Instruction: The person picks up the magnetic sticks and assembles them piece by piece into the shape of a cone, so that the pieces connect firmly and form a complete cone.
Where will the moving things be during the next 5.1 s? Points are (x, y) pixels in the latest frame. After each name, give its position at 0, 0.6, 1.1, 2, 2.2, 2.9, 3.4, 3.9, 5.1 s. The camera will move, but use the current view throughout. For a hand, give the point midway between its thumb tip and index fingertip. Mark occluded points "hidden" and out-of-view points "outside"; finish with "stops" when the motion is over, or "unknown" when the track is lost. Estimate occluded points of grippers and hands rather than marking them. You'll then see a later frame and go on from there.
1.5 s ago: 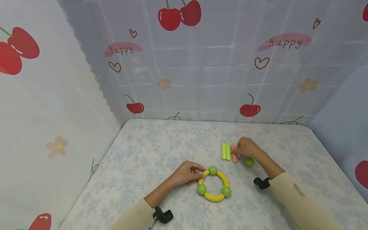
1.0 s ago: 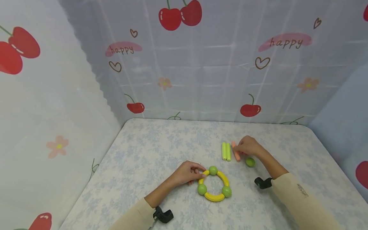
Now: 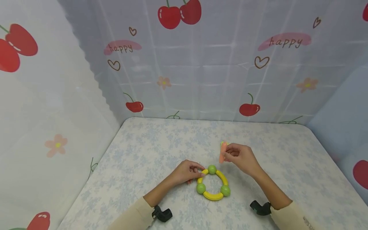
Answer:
pink magnetic stick: (223, 153) (215, 160) (214, 161) (216, 162) (219, 163) (227, 173) (227, 182) (223, 185) (222, 185)
left hand: (207, 173) (207, 173) (207, 173) (205, 177) (204, 176) (204, 171) (209, 167) (213, 166) (204, 171)
right hand: (224, 154) (217, 161) (216, 163) (219, 169) (222, 170) (230, 179) (229, 187) (226, 188) (230, 148)

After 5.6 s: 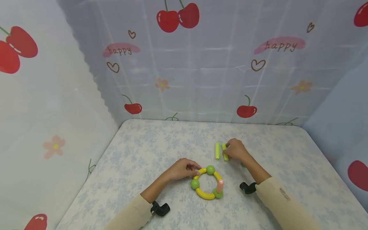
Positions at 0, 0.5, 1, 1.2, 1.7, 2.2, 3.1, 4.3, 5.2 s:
yellow magnetic ring with green balls: (208, 183) (208, 184) (208, 183) (207, 184) (207, 184) (207, 184) (208, 183) (200, 180) (199, 182)
pink magnetic stick: (220, 186) (220, 186) (220, 186) (220, 186) (220, 186) (220, 186) (220, 186) (193, 183) (185, 175)
lime green magnetic stick: (225, 152) (223, 152) (218, 154) (216, 154) (213, 157) (211, 161) (211, 160) (215, 169) (213, 181)
left hand: (202, 172) (202, 173) (202, 172) (202, 172) (202, 172) (202, 172) (199, 178) (195, 168) (197, 168)
right hand: (226, 149) (224, 150) (220, 152) (218, 153) (214, 155) (212, 160) (215, 169) (216, 176) (218, 185)

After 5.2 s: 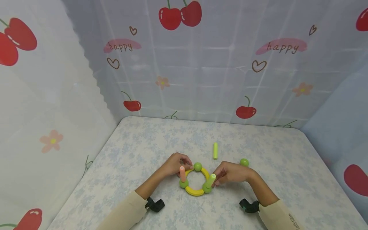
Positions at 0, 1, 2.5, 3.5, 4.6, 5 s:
lime green magnetic stick: (216, 151) (216, 152) (214, 153) (208, 153) (202, 159) (202, 159)
right hand: (215, 185) (216, 149) (215, 152) (208, 154) (202, 161) (209, 159)

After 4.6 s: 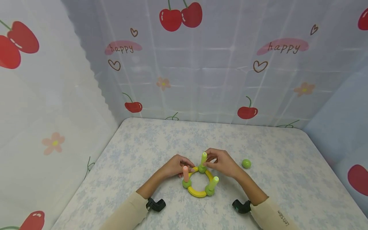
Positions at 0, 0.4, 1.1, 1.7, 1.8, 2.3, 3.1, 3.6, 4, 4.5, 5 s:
green magnetic ball: (246, 164) (246, 164) (246, 164) (246, 164) (246, 164) (242, 163) (224, 152) (216, 149) (210, 147) (207, 150) (206, 151)
left hand: (196, 169) (196, 169) (196, 169) (196, 169) (196, 169) (196, 169) (196, 169) (196, 169) (196, 169) (195, 168) (185, 174)
right hand: (204, 162) (211, 160) (241, 154) (246, 162) (246, 163) (241, 163) (225, 153) (217, 149) (212, 148) (209, 151) (208, 151)

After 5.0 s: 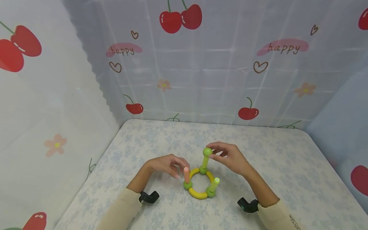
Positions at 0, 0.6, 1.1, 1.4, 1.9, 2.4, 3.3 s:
lime green magnetic stick: (214, 185) (214, 185) (214, 185) (214, 185) (214, 185) (214, 185) (208, 180)
green magnetic ball: (207, 152) (204, 157) (201, 162) (199, 164) stops
left hand: (186, 175) (195, 177) (196, 176) (196, 176) (195, 176) (195, 177) (195, 179)
right hand: (209, 152) (206, 158) (203, 162) (201, 165) (213, 160) (215, 182) (207, 180)

